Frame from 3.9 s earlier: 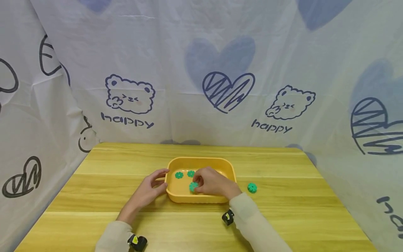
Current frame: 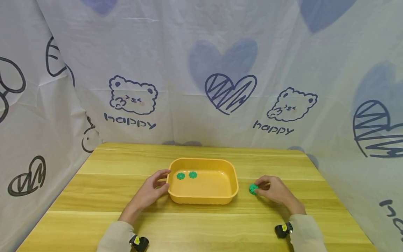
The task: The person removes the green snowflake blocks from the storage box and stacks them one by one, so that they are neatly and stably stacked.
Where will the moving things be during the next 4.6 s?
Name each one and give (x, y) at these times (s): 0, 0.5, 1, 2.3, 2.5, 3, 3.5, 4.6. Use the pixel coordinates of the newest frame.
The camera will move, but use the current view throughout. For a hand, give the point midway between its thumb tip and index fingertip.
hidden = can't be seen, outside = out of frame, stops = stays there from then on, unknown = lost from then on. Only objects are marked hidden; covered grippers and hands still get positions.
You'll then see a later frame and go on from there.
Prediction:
right hand: (250, 185) (251, 183) (250, 184) (252, 185) (252, 185) (240, 174) (214, 171) (192, 176)

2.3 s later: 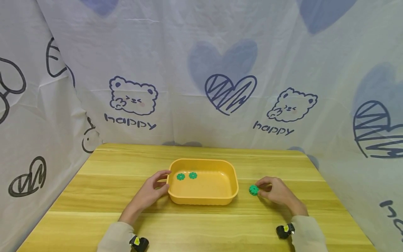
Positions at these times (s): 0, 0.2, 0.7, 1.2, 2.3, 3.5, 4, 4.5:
green snowflake block: (193, 175) (193, 175) (193, 175) (193, 175) (193, 176) (198, 186) (200, 188) (203, 190)
right hand: (252, 186) (252, 186) (240, 175) (214, 172) (192, 177) (196, 183) (198, 185) (201, 187)

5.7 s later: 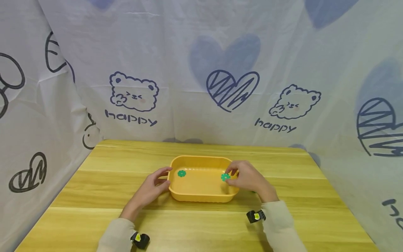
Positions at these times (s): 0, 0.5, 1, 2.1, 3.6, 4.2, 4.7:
green snowflake block: (225, 177) (240, 176) (253, 180) (255, 185) stops
right hand: (223, 176) (237, 175) (249, 179) (251, 183) (242, 173) (213, 168) (196, 172)

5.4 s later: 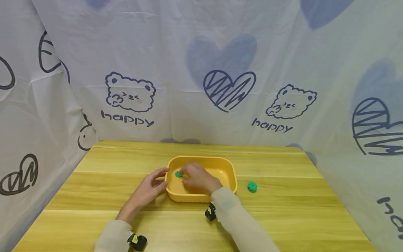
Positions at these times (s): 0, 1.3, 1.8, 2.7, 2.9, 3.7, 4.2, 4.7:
green snowflake block: (179, 174) (176, 188) (179, 188) (192, 185) (197, 182) (217, 176) (237, 174) (250, 179)
right hand: (180, 175) (177, 184) (179, 185) (191, 182) (196, 179) (217, 175) (235, 173) (246, 177)

